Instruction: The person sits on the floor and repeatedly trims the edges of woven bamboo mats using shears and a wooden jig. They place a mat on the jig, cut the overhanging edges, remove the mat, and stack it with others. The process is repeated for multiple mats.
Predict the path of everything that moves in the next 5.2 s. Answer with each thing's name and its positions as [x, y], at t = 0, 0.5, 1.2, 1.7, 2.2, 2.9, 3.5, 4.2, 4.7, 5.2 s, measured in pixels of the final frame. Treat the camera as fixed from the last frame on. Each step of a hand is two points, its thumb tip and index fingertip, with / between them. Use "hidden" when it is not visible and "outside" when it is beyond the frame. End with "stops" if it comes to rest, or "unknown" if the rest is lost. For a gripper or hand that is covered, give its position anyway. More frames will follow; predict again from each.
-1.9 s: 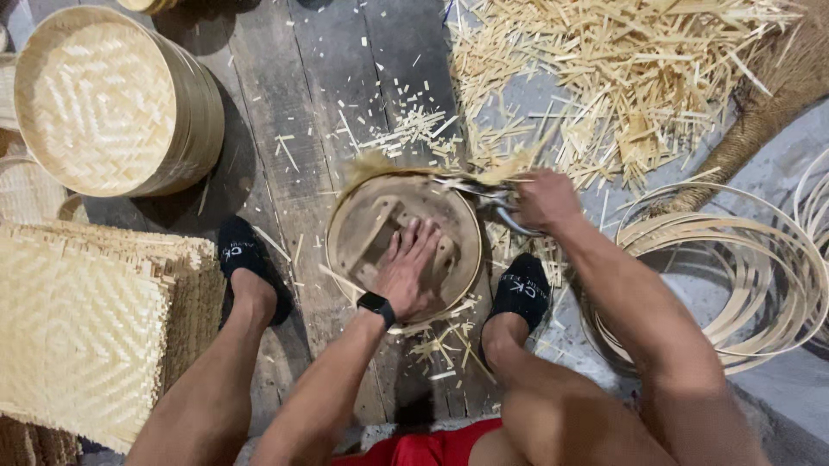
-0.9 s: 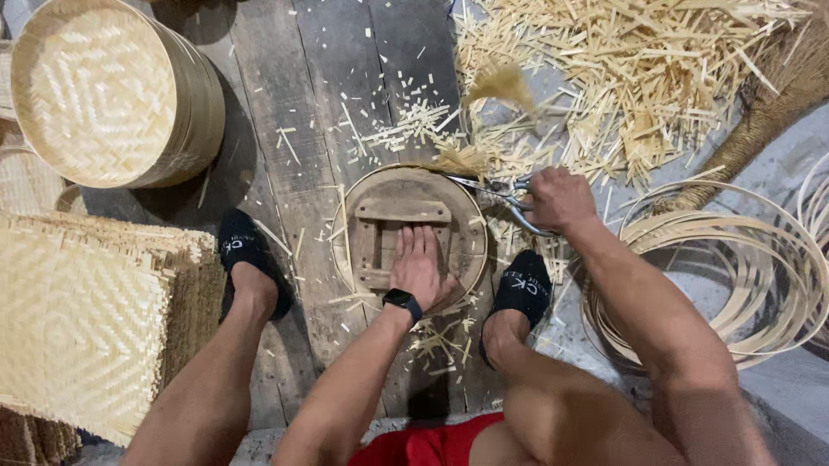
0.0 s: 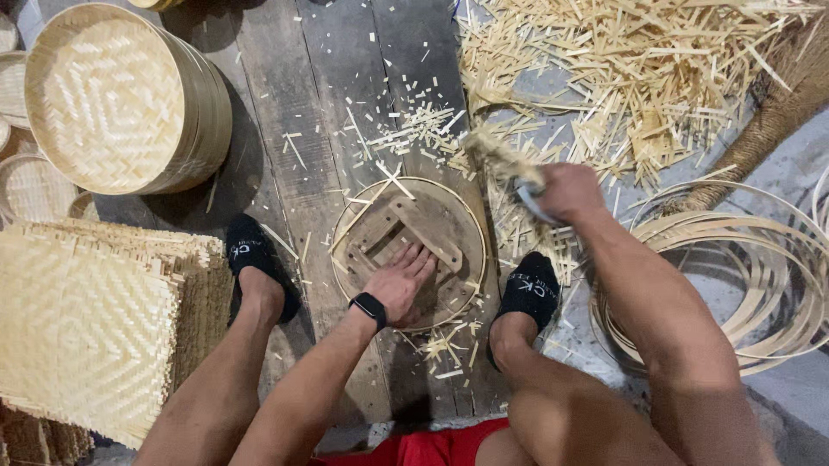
metal shears: [521, 184] [580, 156] stops
round wooden jig: [409, 254] [418, 256] [406, 256] [417, 228] [418, 225] [473, 229] [397, 218] stops
round woven bamboo tray: [409, 255] [418, 256] [406, 256] [417, 229] [418, 227] [381, 195] [371, 221] [374, 161] [73, 108] [84, 131]
left hand: [418, 312]/[431, 256] [429, 179]/[428, 171] [354, 195]/[348, 207] [346, 243]/[348, 243] [379, 286]/[375, 289] [343, 234]/[326, 214] [280, 170]/[292, 180] [368, 255]/[382, 233] [180, 173]/[176, 144] [192, 206]/[122, 167]
right hand: [526, 186]/[544, 193] [516, 219]/[527, 214] [476, 259]/[487, 253] [494, 231]/[498, 223] [490, 245]/[496, 249] [534, 211]/[495, 199] [496, 235]/[476, 248] [505, 260]/[505, 261] stops

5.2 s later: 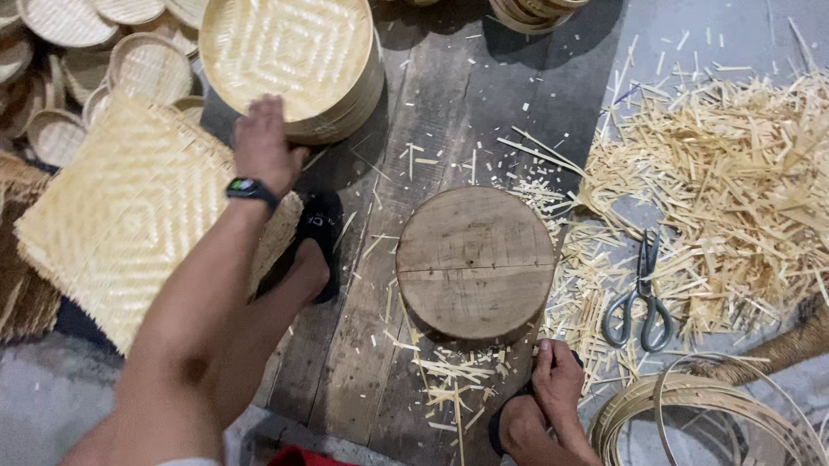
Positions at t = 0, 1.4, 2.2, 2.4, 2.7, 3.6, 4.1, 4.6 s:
woven bamboo mat: [136, 217] [147, 216] [460, 205] [481, 260] [475, 258] [540, 296] [491, 260] [467, 249]
left hand: [300, 160]/[268, 98] [228, 258]/[210, 241] [429, 317]/[432, 281] [457, 355]/[459, 316] [407, 253]/[387, 240] [490, 349]/[497, 341] [424, 255]/[410, 247] [412, 247]/[382, 219]
right hand: [545, 344]/[543, 345] [544, 339]/[545, 339] [559, 311]/[553, 309] [547, 295]/[548, 293] [538, 291]/[548, 290] [487, 317]/[498, 277] [480, 311]/[492, 272] [645, 430]/[678, 425]

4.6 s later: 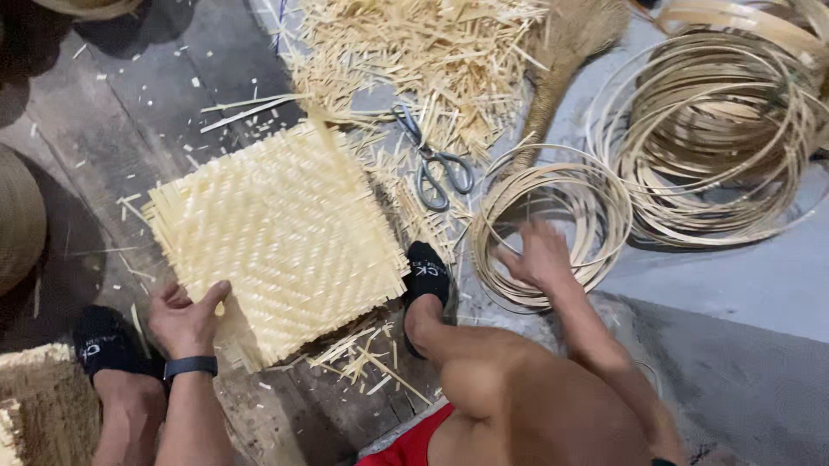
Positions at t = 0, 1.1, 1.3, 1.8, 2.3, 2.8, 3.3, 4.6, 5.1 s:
woven bamboo mat: [278, 239] [294, 228] [294, 228] [294, 228] [294, 228] [294, 228] [294, 228] [298, 226] [302, 245]
thin bamboo hoop: [557, 217] [332, 237] [317, 251] [288, 217] [302, 230] [300, 230] [304, 227] [312, 233] [309, 248]
left hand: [225, 282]/[178, 284] [111, 282]/[138, 295] [89, 262]/[115, 301] [165, 264]/[158, 259] [212, 278]/[201, 267] [217, 275]/[209, 269] [222, 274]/[213, 271] [246, 163]/[244, 155] [254, 167]/[256, 179]
right hand: [495, 252]/[509, 229] [411, 128]/[389, 121] [389, 156]/[372, 150] [377, 189]/[381, 183] [370, 204]/[375, 195] [370, 200]/[373, 192] [373, 200]/[378, 193] [309, 313]/[283, 282] [281, 159]/[294, 171]

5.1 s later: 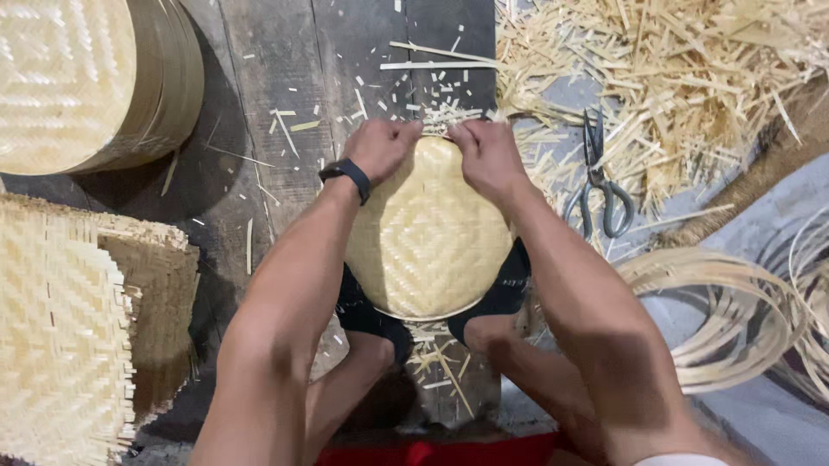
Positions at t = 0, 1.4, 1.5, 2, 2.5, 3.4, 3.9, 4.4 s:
metal shears: [596, 177] [596, 177] [596, 177] [596, 177] [596, 177] [596, 177] [593, 189] [537, 238]
round wooden jig: hidden hidden hidden hidden [448, 227] [438, 247] [437, 235] [437, 229]
woven bamboo mat: [425, 227] [419, 227] [424, 214] [420, 214] [444, 229] [435, 247] [434, 233] [434, 229]
thin bamboo hoop: [425, 227] [419, 227] [424, 215] [420, 215] [443, 230] [435, 246] [433, 233] [434, 229]
left hand: [417, 129]/[408, 137] [333, 163]/[340, 182] [327, 171]/[327, 181] [308, 195]/[326, 200] [294, 206]/[335, 207] [415, 266]/[394, 228] [489, 249]/[454, 196] [482, 251]/[468, 200]
right hand: [451, 134]/[455, 149] [418, 154]/[432, 121] [517, 198]/[528, 165] [537, 219]/[535, 214] [575, 201]/[535, 200] [464, 246]/[464, 215] [574, 225]/[593, 207] [534, 251]/[556, 247]

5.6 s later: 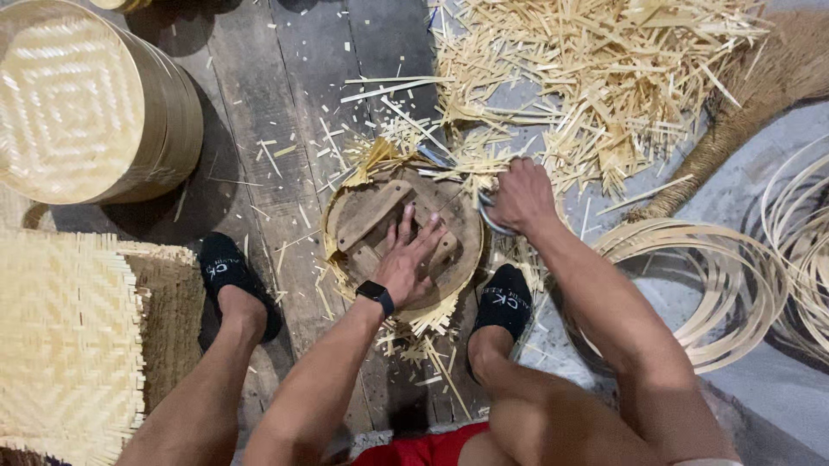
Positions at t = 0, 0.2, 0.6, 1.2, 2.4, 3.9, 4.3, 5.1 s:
metal shears: [477, 180] [501, 201] [495, 194] [470, 186] [486, 198] [463, 193] [456, 189] [541, 156]
left hand: [419, 280]/[445, 229] [439, 270]/[422, 222] [451, 267]/[414, 221] [424, 293]/[418, 239] [436, 281]/[420, 216] [443, 277]/[416, 232] [428, 297]/[420, 246] [407, 297]/[415, 265]
right hand: [498, 203]/[526, 200] [518, 206]/[533, 203] [500, 212]/[529, 208] [482, 202]/[500, 181] [501, 207]/[520, 199] [493, 190]/[500, 185] [478, 204]/[499, 186] [523, 169]/[542, 173]

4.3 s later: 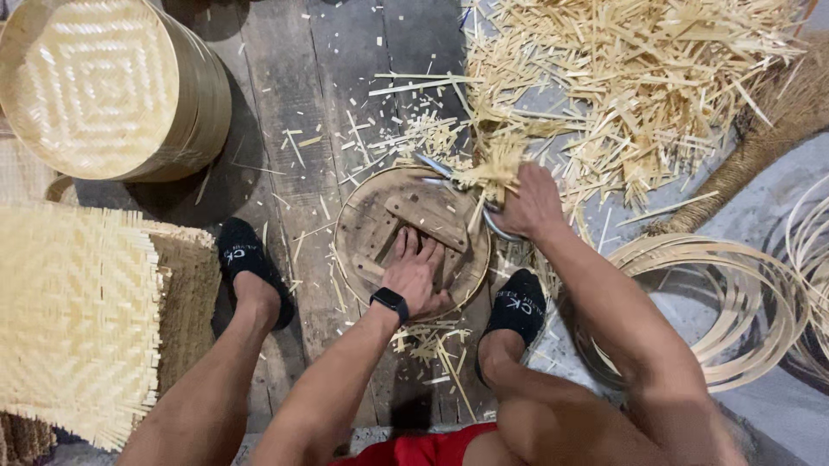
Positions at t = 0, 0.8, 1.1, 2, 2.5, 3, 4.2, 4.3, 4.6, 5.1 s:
metal shears: [477, 190] [566, 163] [596, 186] stops
round wooden jig: [412, 242] [409, 248] [415, 245] [422, 206] [418, 208] [415, 203] [494, 240] [523, 259] [478, 240] [458, 267]
woven bamboo mat: [412, 243] [409, 250] [415, 247] [422, 206] [418, 208] [415, 203] [460, 219] [475, 218] [438, 165] [379, 199]
thin bamboo hoop: [412, 243] [409, 250] [415, 247] [422, 206] [418, 208] [415, 203] [467, 222] [478, 219] [438, 165] [379, 199]
left hand: [441, 296]/[436, 245] [422, 294]/[430, 263] [439, 183]/[432, 178] [418, 158]/[408, 164] [392, 176]/[385, 176] [385, 186]/[380, 179] [403, 233]/[396, 204] [471, 277]/[453, 233] [405, 217]/[387, 187] [274, 153]/[290, 163]
right hand: [497, 207]/[520, 190] [545, 175]/[563, 180] [571, 211]/[597, 192] [467, 248]/[480, 248] [481, 234]/[485, 231] [482, 231]/[485, 227] [534, 212]/[477, 189] [564, 222]/[502, 194] [556, 225]/[502, 211] [495, 240]/[463, 249]

